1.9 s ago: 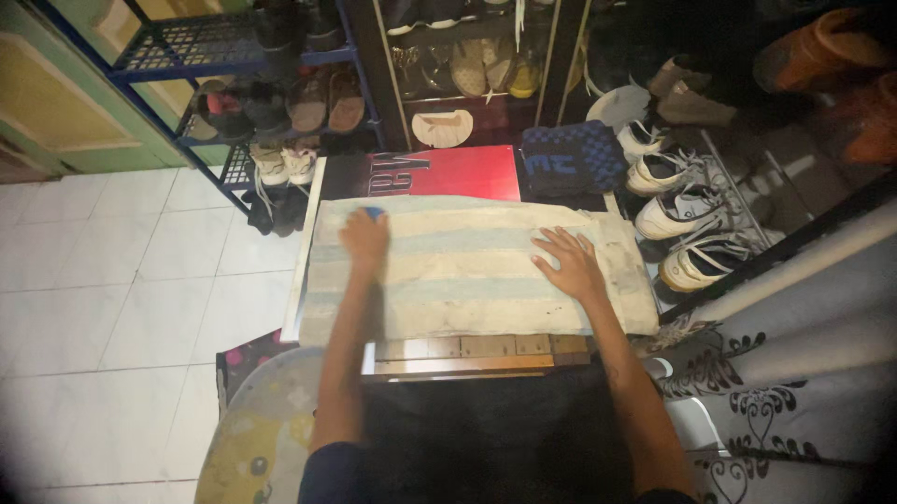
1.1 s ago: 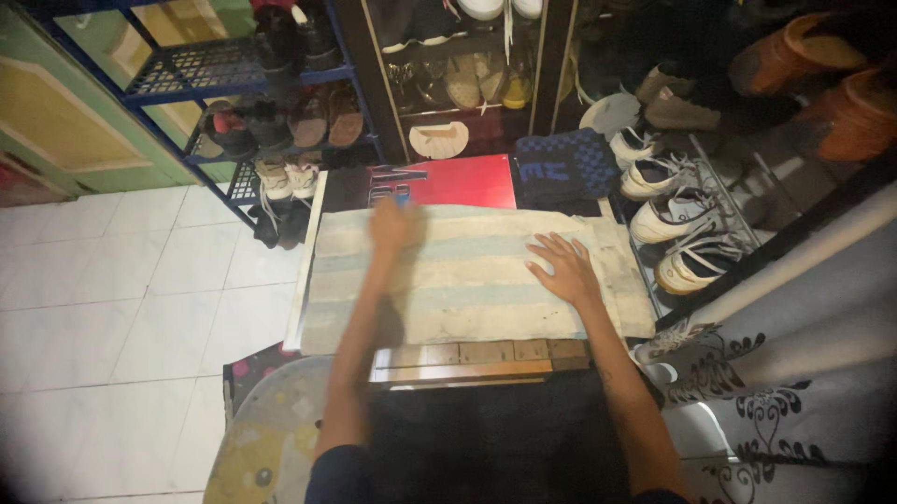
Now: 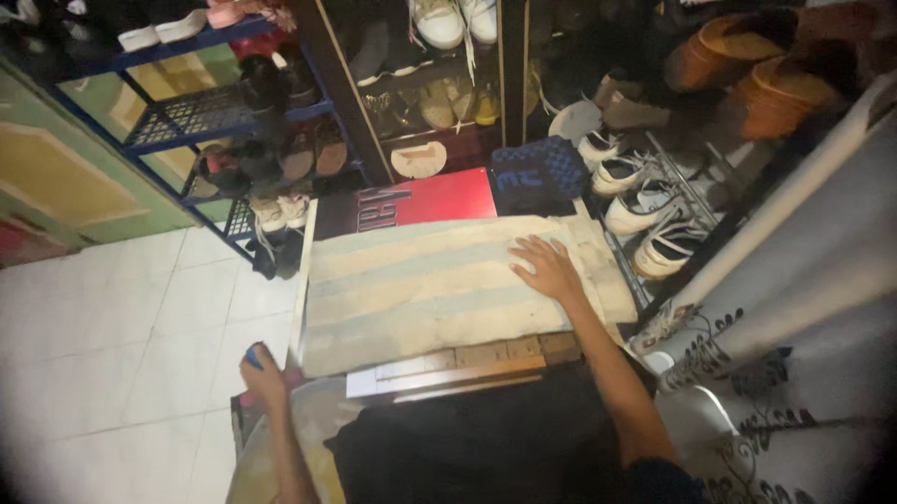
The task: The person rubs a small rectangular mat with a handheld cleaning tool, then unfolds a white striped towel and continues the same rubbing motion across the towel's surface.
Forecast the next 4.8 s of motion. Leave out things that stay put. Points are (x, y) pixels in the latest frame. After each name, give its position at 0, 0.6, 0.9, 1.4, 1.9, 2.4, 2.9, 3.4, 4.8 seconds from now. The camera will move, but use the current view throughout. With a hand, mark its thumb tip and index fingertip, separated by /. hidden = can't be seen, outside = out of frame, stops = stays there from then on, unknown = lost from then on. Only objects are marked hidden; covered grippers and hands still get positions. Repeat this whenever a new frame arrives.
small blue cleaning brush: (255, 356) (426, 314) (409, 321) (590, 304) (427, 319) (583, 275) (409, 310) (599, 263) (420, 258)
left hand: (267, 338)/(257, 347) (415, 292)/(413, 291) (393, 300)/(392, 295) (386, 309)/(373, 293) stops
right hand: (513, 268)/(511, 251) (422, 346)/(420, 293) (414, 341)/(418, 300) (589, 322)/(585, 296) (435, 334)/(433, 308) (580, 284)/(585, 268) (417, 319)/(409, 303) (585, 269)/(587, 255) (425, 269)/(422, 254)

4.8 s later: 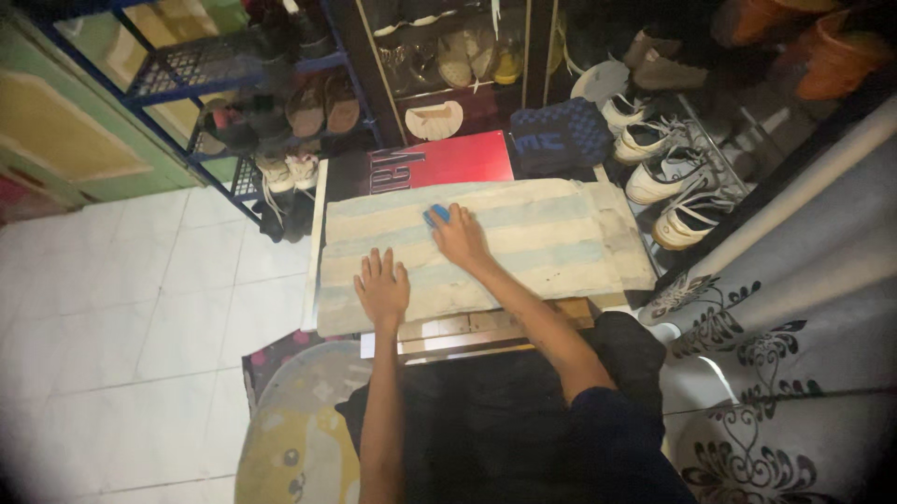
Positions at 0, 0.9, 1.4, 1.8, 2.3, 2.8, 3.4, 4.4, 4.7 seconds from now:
small blue cleaning brush: (437, 216) (414, 267) (603, 240) (431, 267) (489, 232) (385, 270) (504, 256) (395, 294) (391, 298)
left hand: (400, 266)/(388, 250) (385, 263)/(380, 251) (389, 274)/(382, 255) (373, 277)/(367, 261) (366, 280)/(360, 263) (354, 278)/(342, 262) (356, 281)/(349, 262) (344, 283)/(346, 269) (341, 284)/(343, 271)
right hand: (442, 228)/(439, 212) (418, 281)/(416, 262) (592, 249)/(594, 232) (435, 280)/(434, 257) (483, 247)/(485, 231) (386, 283)/(387, 264) (496, 273)/(503, 256) (398, 310)/(398, 288) (397, 311)/(393, 293)

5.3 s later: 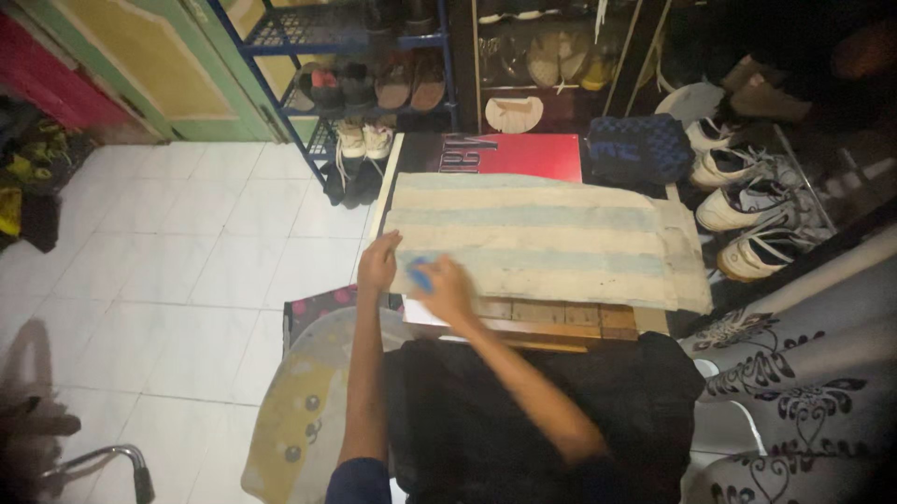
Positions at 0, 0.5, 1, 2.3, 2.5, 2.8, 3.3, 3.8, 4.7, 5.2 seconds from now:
small blue cleaning brush: (421, 273) (579, 264) (409, 248) (533, 229) (546, 226) (408, 230) (561, 225) (430, 227) (432, 230) (608, 238)
right hand: (420, 286)/(420, 266) (565, 273)/(573, 254) (414, 259)/(411, 242) (527, 237)/(531, 221) (533, 233)/(542, 216) (410, 239)/(409, 223) (552, 236)/(557, 218) (433, 236)/(431, 218) (433, 241)/(432, 224) (590, 243)/(604, 226)

